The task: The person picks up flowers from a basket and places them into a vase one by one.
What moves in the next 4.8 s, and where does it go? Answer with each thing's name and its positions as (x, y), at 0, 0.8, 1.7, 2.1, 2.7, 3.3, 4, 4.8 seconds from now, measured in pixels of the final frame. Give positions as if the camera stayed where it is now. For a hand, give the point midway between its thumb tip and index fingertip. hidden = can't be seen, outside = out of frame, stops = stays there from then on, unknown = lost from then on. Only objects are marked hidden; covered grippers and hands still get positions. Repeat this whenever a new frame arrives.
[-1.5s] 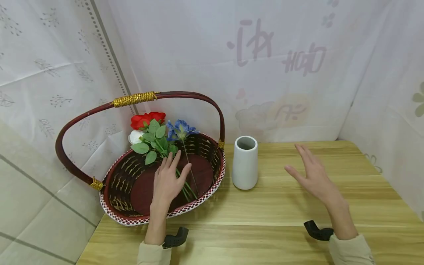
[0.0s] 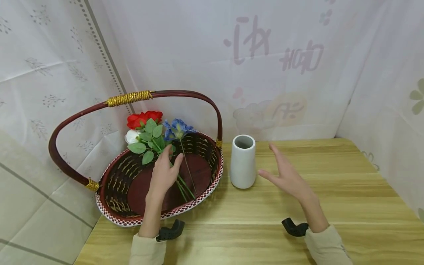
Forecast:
left hand: (170, 149) (171, 141) (172, 136) (172, 136) (175, 139) (175, 142) stops
right hand: (260, 158) (245, 159) stops

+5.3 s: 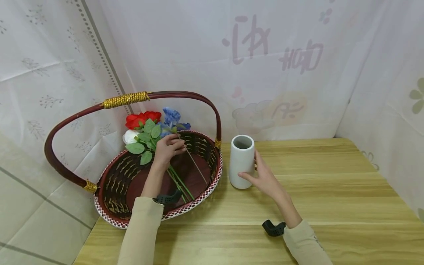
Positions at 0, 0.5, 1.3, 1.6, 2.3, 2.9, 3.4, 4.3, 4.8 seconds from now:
blue iris flower: (175, 130) (175, 129) (170, 128) (167, 129) (161, 132) (156, 138) (148, 140) (163, 137) (186, 131)
left hand: (174, 138) (175, 136) (173, 134) (171, 135) (167, 136) (166, 140) (163, 141) (185, 140) (201, 138)

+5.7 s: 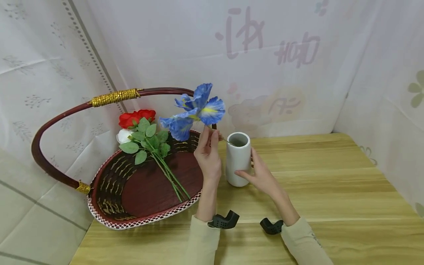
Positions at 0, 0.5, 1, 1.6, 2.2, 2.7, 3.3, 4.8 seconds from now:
blue iris flower: (199, 119) (209, 116) (216, 113) (233, 112) (248, 116) (251, 117) (254, 119) (252, 120)
left hand: (209, 129) (213, 127) (218, 128) (227, 129) (237, 132) (240, 135) (242, 136) (242, 138)

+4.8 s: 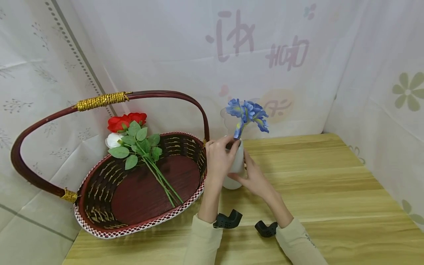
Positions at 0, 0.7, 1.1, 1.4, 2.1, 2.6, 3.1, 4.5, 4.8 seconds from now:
blue iris flower: (244, 122) (246, 127) (243, 128) (245, 129) stops
left hand: (235, 140) (236, 139) (235, 138) (236, 139) (235, 140) (235, 139) (232, 141) (217, 141) (212, 144)

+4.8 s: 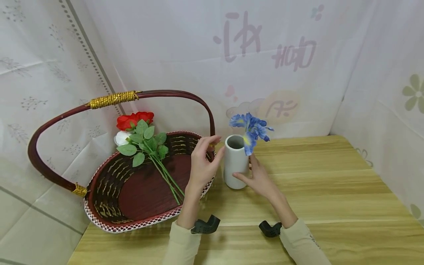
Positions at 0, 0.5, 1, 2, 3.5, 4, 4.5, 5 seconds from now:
left hand: (218, 143) (209, 146) (196, 146) (178, 148) (139, 152) (143, 155) stops

